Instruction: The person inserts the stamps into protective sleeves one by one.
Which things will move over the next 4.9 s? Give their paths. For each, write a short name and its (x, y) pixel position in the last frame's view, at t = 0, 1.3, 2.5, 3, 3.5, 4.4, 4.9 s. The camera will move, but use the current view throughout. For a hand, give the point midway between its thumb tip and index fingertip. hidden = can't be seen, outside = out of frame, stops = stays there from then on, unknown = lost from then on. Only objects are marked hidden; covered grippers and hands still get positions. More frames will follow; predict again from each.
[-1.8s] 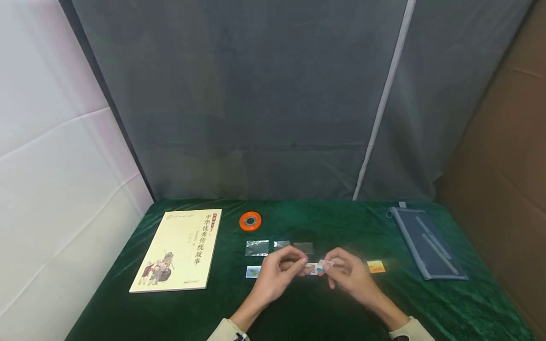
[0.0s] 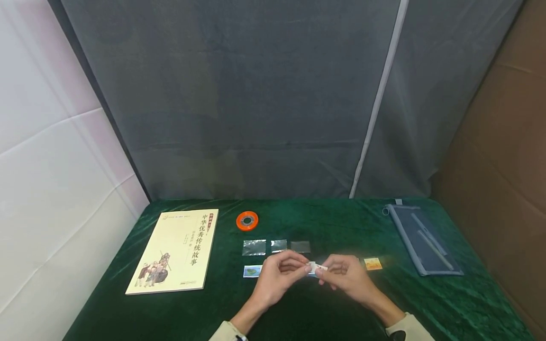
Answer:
clear stamp sleeve: (312, 268) (313, 268) (311, 270) (312, 270) (317, 270) (327, 264) (326, 265)
left hand: (297, 264) (296, 263) (298, 265) (299, 266) (306, 264) (312, 257) (309, 257)
right hand: (308, 272) (309, 266) (307, 270) (307, 271) (310, 266) (319, 260) (319, 262)

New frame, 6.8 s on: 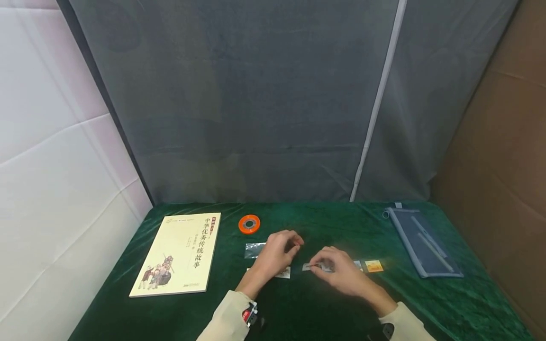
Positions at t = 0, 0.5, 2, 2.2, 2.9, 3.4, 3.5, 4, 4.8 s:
white stamp with reddish-brown picture: (311, 267) (315, 262) (321, 263) (319, 266) (317, 267) (317, 267) (318, 266) (316, 268) (316, 270)
clear stamp sleeve: (299, 248) (299, 259) (305, 261) (306, 265) (305, 264) (307, 264) (307, 264) (309, 265) (310, 268)
left hand: (290, 244) (288, 249) (290, 259) (290, 260) (290, 259) (290, 261) (290, 261) (290, 262) (294, 264)
right hand: (297, 266) (302, 264) (310, 265) (308, 266) (307, 269) (307, 268) (307, 267) (307, 269) (304, 271)

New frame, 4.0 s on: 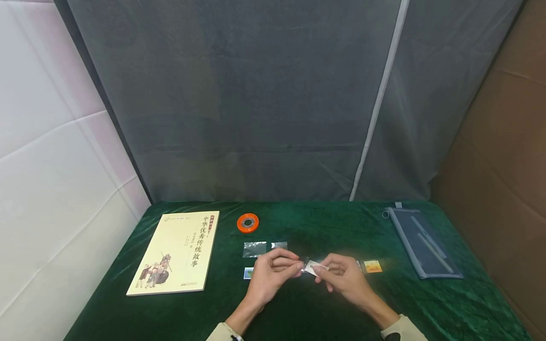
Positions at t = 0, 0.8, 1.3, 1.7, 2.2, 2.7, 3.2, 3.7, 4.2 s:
left hand: (289, 261) (292, 264) (291, 262) (290, 261) (291, 263) (292, 263) (295, 265) stops

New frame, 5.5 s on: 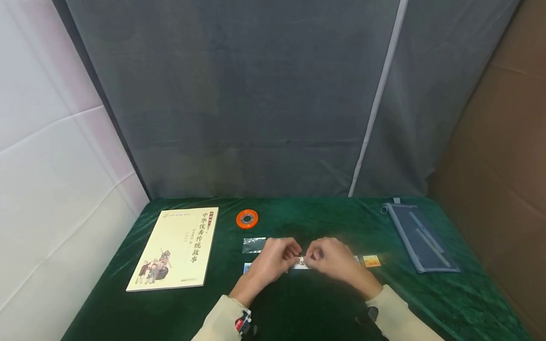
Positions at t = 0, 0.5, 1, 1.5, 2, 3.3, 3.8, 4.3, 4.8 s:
white stamp with orange picture: hidden (282, 268) (282, 268) (281, 269) (293, 257) (311, 256) (309, 258) (311, 254) (308, 258)
small clear stamp sleeve: (279, 242) (279, 242) (279, 242) (280, 244) (289, 249) (299, 260) stops
left hand: (288, 253) (284, 248) (269, 238) (270, 238) (279, 247) (285, 256) stops
right hand: (294, 258) (290, 254) (272, 263) (271, 269) (282, 258) (302, 260) (301, 262) (303, 259) (300, 263)

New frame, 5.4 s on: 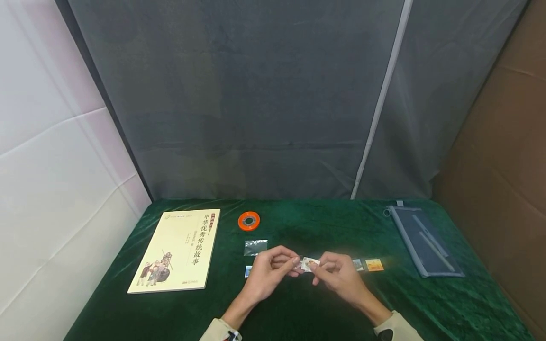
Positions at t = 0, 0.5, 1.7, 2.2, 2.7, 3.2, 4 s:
white stamp with orange picture: (310, 264) (308, 267) (306, 268) (306, 269) (305, 270) (304, 269) (280, 265)
small clear stamp sleeve: (303, 264) (305, 267) (305, 268) (306, 269) (305, 270) (304, 269) (280, 265)
left hand: (287, 259) (290, 261) (292, 262) (293, 264) (292, 265) (291, 263) (267, 258)
right hand: (302, 269) (300, 270) (299, 269) (299, 270) (298, 272) (294, 267) (270, 257)

